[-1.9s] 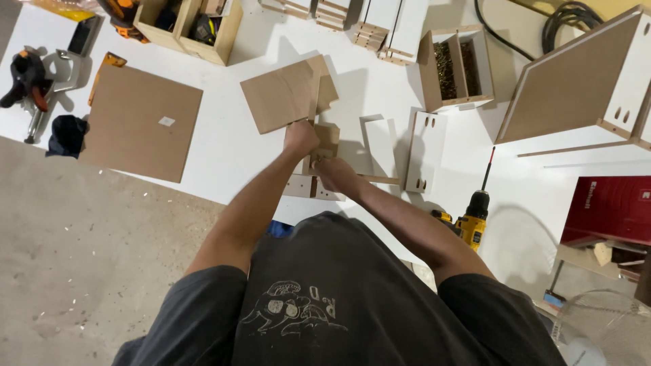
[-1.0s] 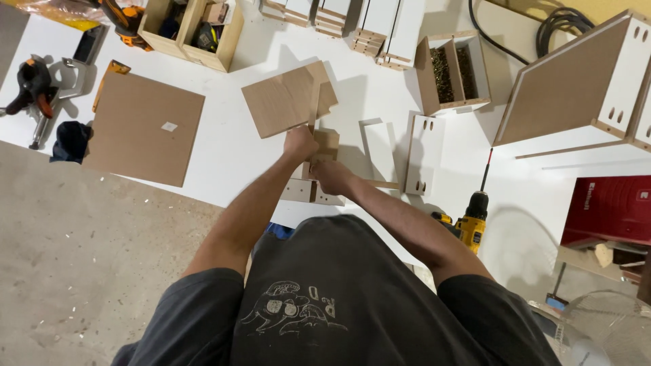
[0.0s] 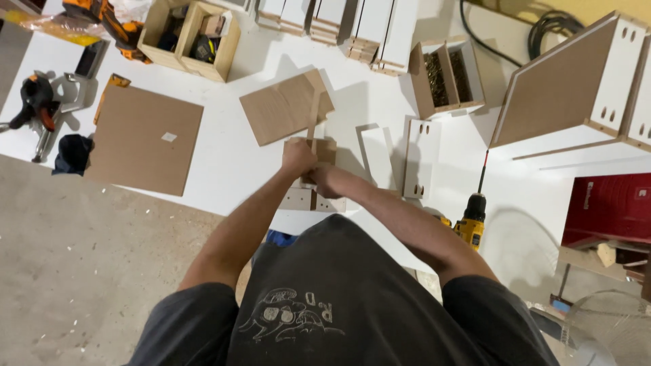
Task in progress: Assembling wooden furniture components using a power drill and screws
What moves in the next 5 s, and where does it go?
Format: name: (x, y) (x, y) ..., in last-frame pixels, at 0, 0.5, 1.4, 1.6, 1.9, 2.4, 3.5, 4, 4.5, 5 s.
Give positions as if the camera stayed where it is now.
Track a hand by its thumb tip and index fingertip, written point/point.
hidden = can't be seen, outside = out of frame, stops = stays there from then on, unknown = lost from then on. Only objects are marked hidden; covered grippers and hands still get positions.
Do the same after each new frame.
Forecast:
L-shaped drawer panel assembly: (311, 134) (275, 142) (193, 172) (187, 163) (191, 151) (221, 147) (243, 162) (243, 163) (246, 161) (249, 144)
wooden corner jig: (313, 187) (313, 187) (313, 187) (304, 177) (306, 181) (314, 185) (319, 181) stops
left hand: (311, 153)/(306, 151) (283, 152)/(274, 146) (202, 187)/(195, 170) (189, 176)/(189, 165) (192, 164)/(193, 157) (224, 162)/(220, 148) (246, 169)/(241, 156) (248, 171)/(241, 155) (250, 166)/(244, 153) (256, 149)/(248, 136)
right hand: (311, 187)/(315, 184) (343, 200)/(338, 188) (302, 205)/(316, 184) (299, 216)/(298, 188) (325, 206)/(308, 189) (318, 221)/(320, 192) (328, 191)/(333, 180) (330, 192)/(334, 181) (320, 216)/(332, 179) (318, 211)/(331, 180)

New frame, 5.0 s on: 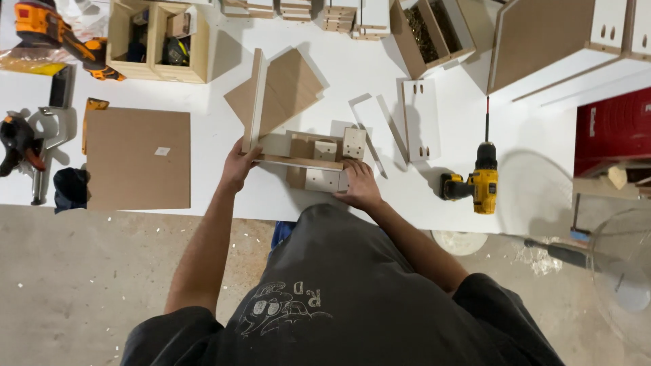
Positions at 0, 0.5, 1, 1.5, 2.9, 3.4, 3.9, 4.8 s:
short white panel with pocket holes: (377, 133) (377, 133) (377, 133) (377, 133) (385, 130) (393, 126) (406, 129) (413, 127)
long white grooved panel: (375, 14) (375, 14) (375, 14) (375, 14) (375, 14) (375, 14) outside (396, 43)
left hand: (261, 146)/(249, 134) (288, 154)/(259, 126) (318, 168)/(327, 159) (315, 168)/(324, 161) (317, 154)/(305, 152) (318, 129)/(316, 125) (362, 15)/(360, 29) (329, 53)/(322, 48)
right hand: (334, 194)/(341, 161) (335, 197)/(346, 164) (338, 195)/(341, 170) (338, 197)/(337, 166) (378, 139)/(402, 124) (378, 132)/(404, 122) (396, 135)/(424, 118) (409, 126)/(437, 110)

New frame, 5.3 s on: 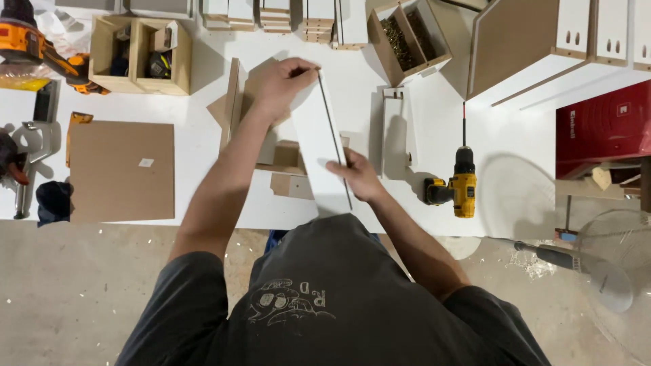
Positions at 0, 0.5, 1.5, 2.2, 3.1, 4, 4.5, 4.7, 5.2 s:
L-shaped drawer panel assembly: (226, 137) (229, 151) (227, 149) (228, 148) (232, 151) (239, 171) (243, 180) stops
wooden corner jig: (291, 173) (291, 173) (291, 173) (291, 173) (317, 170) (321, 159) stops
long white grooved panel: (322, 140) (337, 120) (328, 117) (331, 118) (330, 114) (314, 97) (310, 101) (309, 100) (312, 107)
left hand: (319, 74)/(314, 65) (303, 180)/(299, 173) (303, 177)/(298, 173) (300, 177)/(296, 179) (311, 170)/(313, 163) (326, 161)/(324, 149) (328, 163)/(326, 150) (327, 162)/(326, 148) (331, 166)/(323, 152)
right hand: (328, 164)/(328, 152) (330, 139)/(333, 140) (320, 136)/(328, 126) (323, 137)/(331, 130) (325, 137)/(333, 124) (317, 126)/(322, 114) (315, 128)/(320, 118) (316, 128)/(321, 118) (350, 151)/(351, 147)

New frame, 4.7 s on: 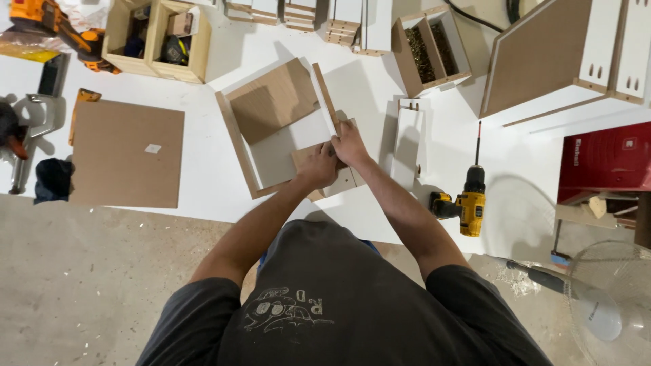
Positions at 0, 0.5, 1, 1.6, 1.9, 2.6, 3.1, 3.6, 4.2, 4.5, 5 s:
L-shaped drawer panel assembly: (251, 180) (255, 184) (265, 178) (253, 178) (253, 177) (262, 175) (276, 174) (271, 169) (273, 167) (274, 173) (261, 181)
left hand: (338, 170)/(338, 156) (343, 176)/(336, 160) (344, 180)/(353, 151) (331, 175)/(354, 159) (325, 176)/(358, 162) (335, 173)/(365, 162) (351, 179)/(362, 159) (339, 173)/(369, 163) (344, 171)/(353, 153) (341, 171)/(368, 161) (336, 193)/(361, 184)
right hand: (331, 135)/(337, 125) (363, 162)/(364, 158) (347, 192)/(365, 177) (304, 171)/(333, 168) (304, 169)/(330, 169) (308, 170)/(335, 171) (416, 98)/(414, 98) (426, 70)/(420, 71) (399, 132)/(399, 134) (369, 194)/(370, 194) (339, 205)/(342, 204)

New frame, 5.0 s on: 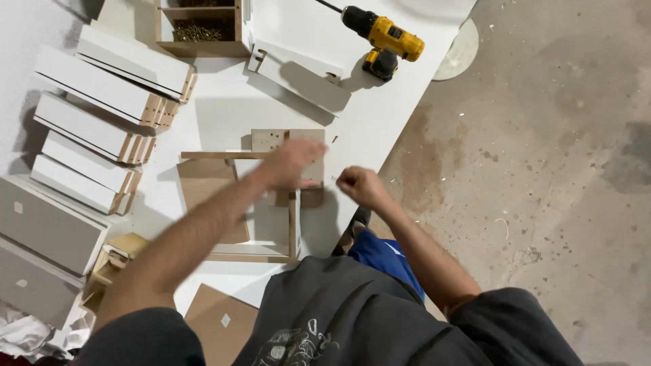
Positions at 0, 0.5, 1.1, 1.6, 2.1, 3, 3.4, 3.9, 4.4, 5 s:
long white grooved panel: (238, 156) (238, 156) (238, 156) (238, 156) (238, 156) (238, 156) (238, 156) (211, 154) stops
yellow cordless drill: (390, 38) (390, 38) (406, 180) (392, 300) (388, 334) (332, 289) (323, 275) (315, 262) (314, 258) (315, 256)
small brass screw: (338, 182) hidden hidden (267, 263) (276, 275) (307, 209) (308, 182) (298, 170) stops
left hand: (322, 188)/(324, 156) (327, 229)/(326, 226) (285, 232)/(282, 232) (265, 256)/(260, 253) (272, 275)/(269, 269) (307, 203)/(304, 203) (301, 189)/(299, 190) (294, 186)/(299, 143) (294, 179)/(300, 140) (294, 179)/(298, 139)
right hand: (339, 185)/(339, 180) (375, 94)/(401, 78) (381, 194)/(384, 181) (357, 300)/(365, 309) (358, 329)/(365, 340) (336, 278)/(336, 262) (340, 262)/(331, 254) (333, 253)/(325, 244) (332, 248)/(326, 241) (331, 245)/(325, 237)

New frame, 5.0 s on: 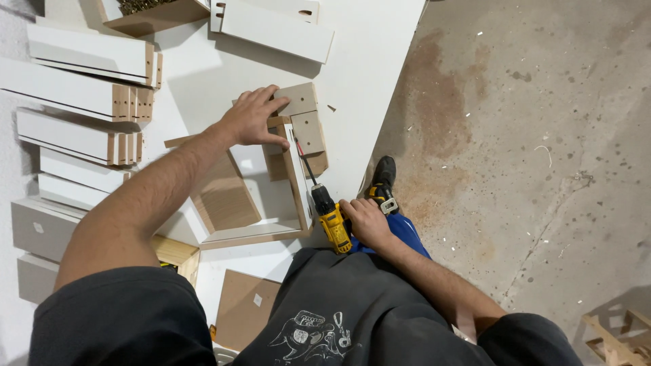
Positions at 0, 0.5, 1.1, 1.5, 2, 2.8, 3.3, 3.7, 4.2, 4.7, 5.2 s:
long white grooved panel: (198, 137) (199, 137) (199, 137) (205, 132) (209, 131) (211, 129) (210, 128) (210, 129) (206, 134) (189, 141) (219, 130)
yellow cordless drill: (333, 225) (332, 224) (328, 220) (325, 220) (326, 218) (325, 218) (324, 217) (326, 213) (325, 213) (364, 219) (424, 228)
left hand: (291, 146)/(287, 99) (291, 146)/(291, 103) (290, 145)/(277, 117) (291, 143)/(279, 116) (291, 142)/(278, 117) (292, 140)/(277, 118) (292, 141)/(276, 118) (292, 140)/(277, 116) (291, 143)/(275, 116) (291, 148)/(279, 111) (328, 100)/(327, 103)
right hand: (348, 210)/(340, 203) (346, 210)/(340, 203) (344, 206)/(339, 199) (341, 205)/(342, 204) (341, 204)/(341, 205) (341, 205)/(340, 205) (339, 204)/(340, 204) (342, 202)/(341, 201) (343, 201)/(344, 201) (382, 217)/(372, 198) (422, 230)/(428, 213)

